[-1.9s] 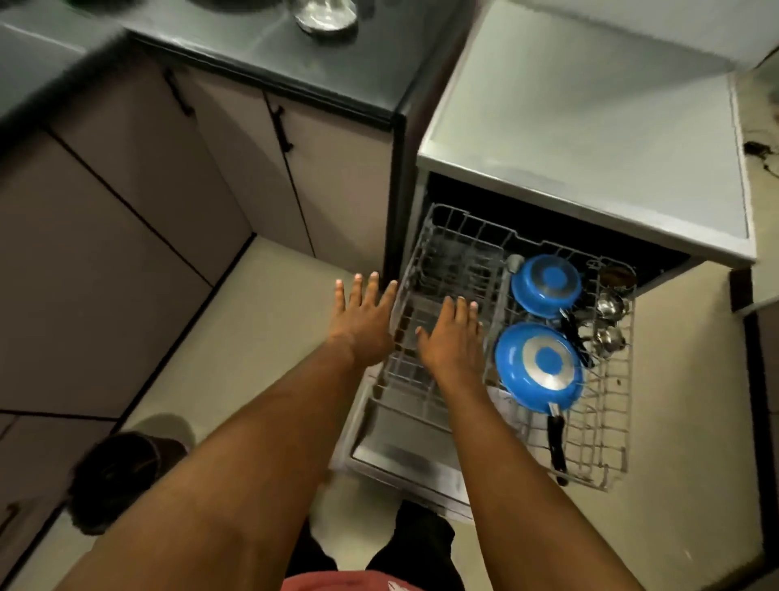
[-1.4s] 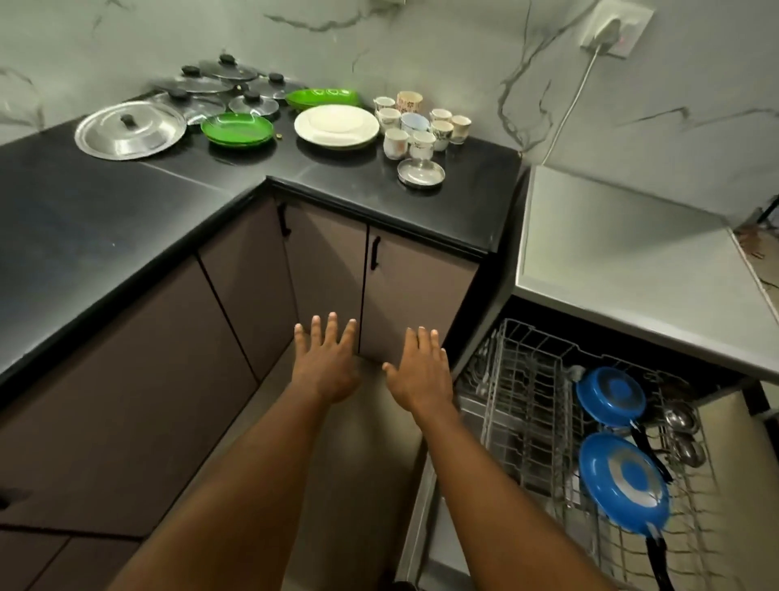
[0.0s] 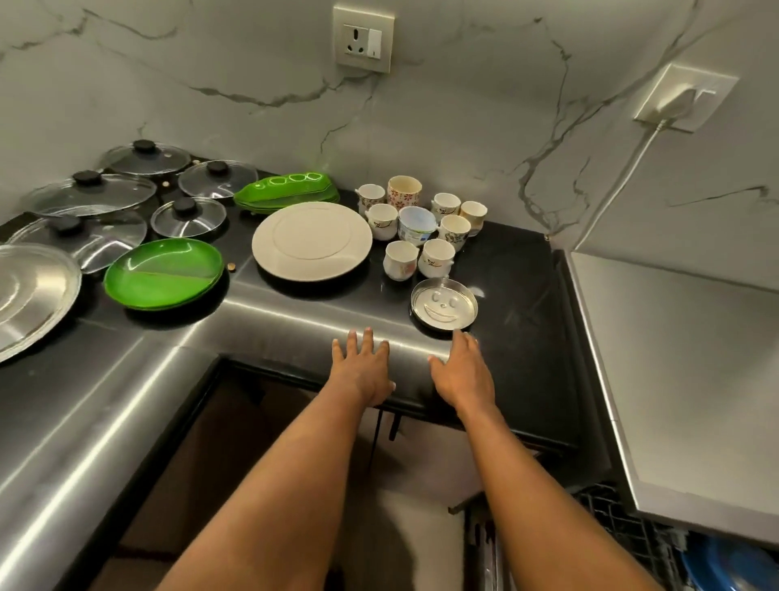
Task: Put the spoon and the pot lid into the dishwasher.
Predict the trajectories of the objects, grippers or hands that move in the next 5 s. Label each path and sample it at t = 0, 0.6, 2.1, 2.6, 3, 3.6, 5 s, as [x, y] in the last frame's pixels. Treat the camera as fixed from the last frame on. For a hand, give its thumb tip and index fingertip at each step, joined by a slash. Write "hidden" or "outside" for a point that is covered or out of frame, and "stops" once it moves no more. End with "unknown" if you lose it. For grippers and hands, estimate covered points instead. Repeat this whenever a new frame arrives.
small steel lid with smiley face: [444, 305] [442, 302] [556, 494] outside outside outside outside
left hand: [391, 379]/[383, 333] [396, 379]/[396, 325] [493, 559]/[466, 483] outside outside outside outside
right hand: [431, 353]/[459, 327] [468, 321]/[476, 325] [585, 515]/[579, 517] outside outside outside outside

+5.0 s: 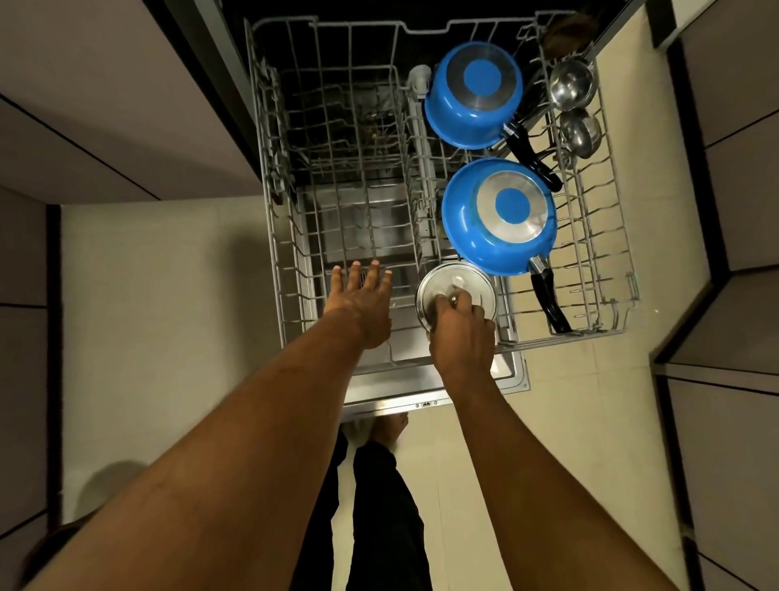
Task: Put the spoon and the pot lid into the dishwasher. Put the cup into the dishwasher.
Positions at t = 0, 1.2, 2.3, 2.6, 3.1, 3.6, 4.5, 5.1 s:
left hand: [388, 316]/[388, 264] [27, 269]/outside outside outside outside outside outside outside
right hand: [439, 327]/[443, 292] [92, 233]/[139, 135] outside outside outside outside outside outside

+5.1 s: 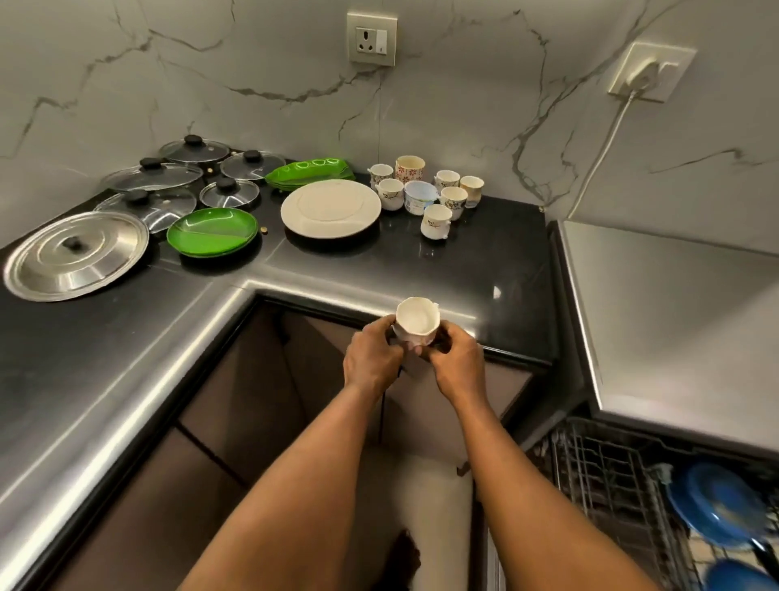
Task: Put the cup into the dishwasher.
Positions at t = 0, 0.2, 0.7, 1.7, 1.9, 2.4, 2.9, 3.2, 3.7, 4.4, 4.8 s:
white teacup with reddish motif: [416, 322] [435, 366] [552, 469] [610, 471] [597, 463] [585, 455] stops
left hand: [407, 346]/[400, 316] [432, 396]/[419, 360] [551, 503]/[533, 463] [616, 486]/[597, 473] [605, 473]/[592, 468] [594, 466]/[582, 464] [595, 472]/[580, 465] [612, 504]/[594, 480] outside/[640, 542] [514, 489]/[505, 427] [428, 404]/[427, 346]
right hand: [415, 350]/[428, 328] [434, 399]/[453, 372] [558, 509]/[568, 485] [620, 479]/[614, 491] [609, 465]/[597, 471] [589, 448]/[592, 463] [589, 436]/[593, 452] [621, 485]/[619, 470] [681, 563]/[696, 522] [547, 490]/[583, 438] [453, 403]/[494, 355]

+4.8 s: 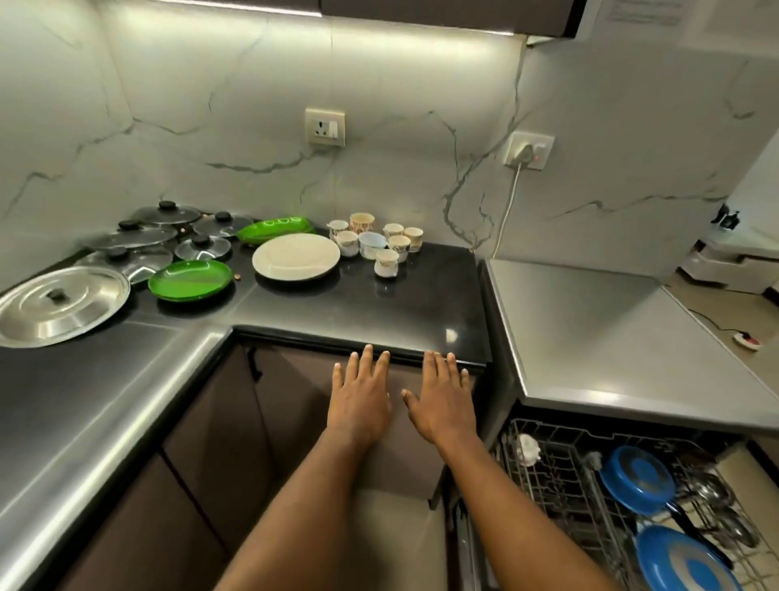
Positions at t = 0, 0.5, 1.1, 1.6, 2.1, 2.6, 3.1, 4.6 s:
white teacup with dark floral motif: [386, 262] [386, 262] [386, 262] [386, 262] [386, 263] [392, 264] [394, 292] [556, 466]
left hand: [385, 384]/[381, 340] [357, 329]/[353, 296] [362, 287]/[359, 266] [370, 267]/[369, 255] [377, 272]/[377, 265] [387, 277]/[380, 270] [393, 308]/[383, 293] [558, 489]/[545, 476]
right hand: [404, 381]/[431, 343] [381, 321]/[405, 294] [383, 286]/[403, 271] [383, 275]/[399, 267] [379, 270]/[392, 264] [388, 276]/[402, 266] [392, 308]/[403, 294] [564, 489]/[573, 472]

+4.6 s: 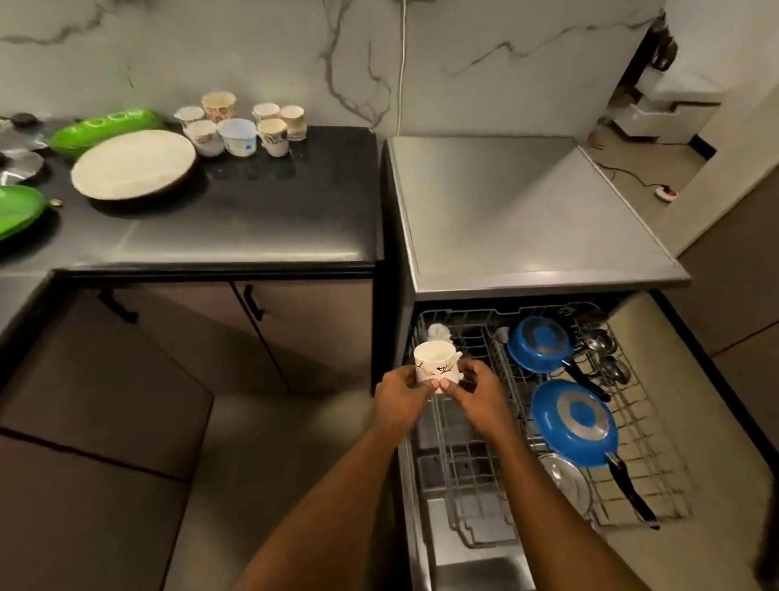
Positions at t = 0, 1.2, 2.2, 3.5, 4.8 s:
white teacup with dark floral motif: [437, 363] [465, 369] [440, 362] [447, 360] [447, 360]
left hand: [440, 385]/[431, 373] [469, 378]/[460, 376] [448, 365]/[450, 371] [250, 465]/[244, 426] [225, 202]/[214, 178]
right hand: [444, 383]/[457, 364] [473, 362]/[474, 373] [449, 357]/[453, 365] [305, 442]/[337, 382] [251, 189]/[270, 157]

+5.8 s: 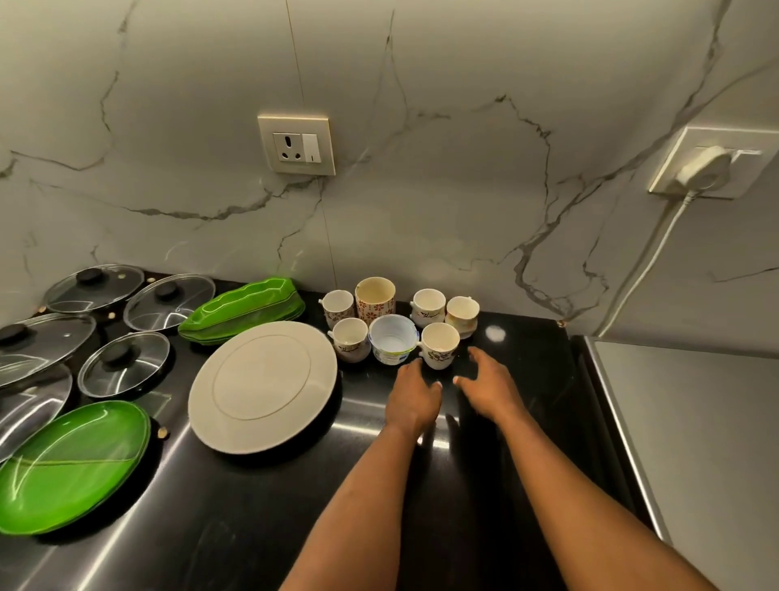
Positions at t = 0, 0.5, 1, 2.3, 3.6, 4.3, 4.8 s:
cream teacup with floral band: [439, 345] [438, 344] [442, 363] outside hidden outside outside
left hand: [443, 384]/[425, 361] [440, 364]/[430, 352] [443, 382]/[436, 371] outside unknown
right hand: [455, 378]/[473, 345] [442, 365]/[452, 338] [446, 385]/[458, 359] outside unknown

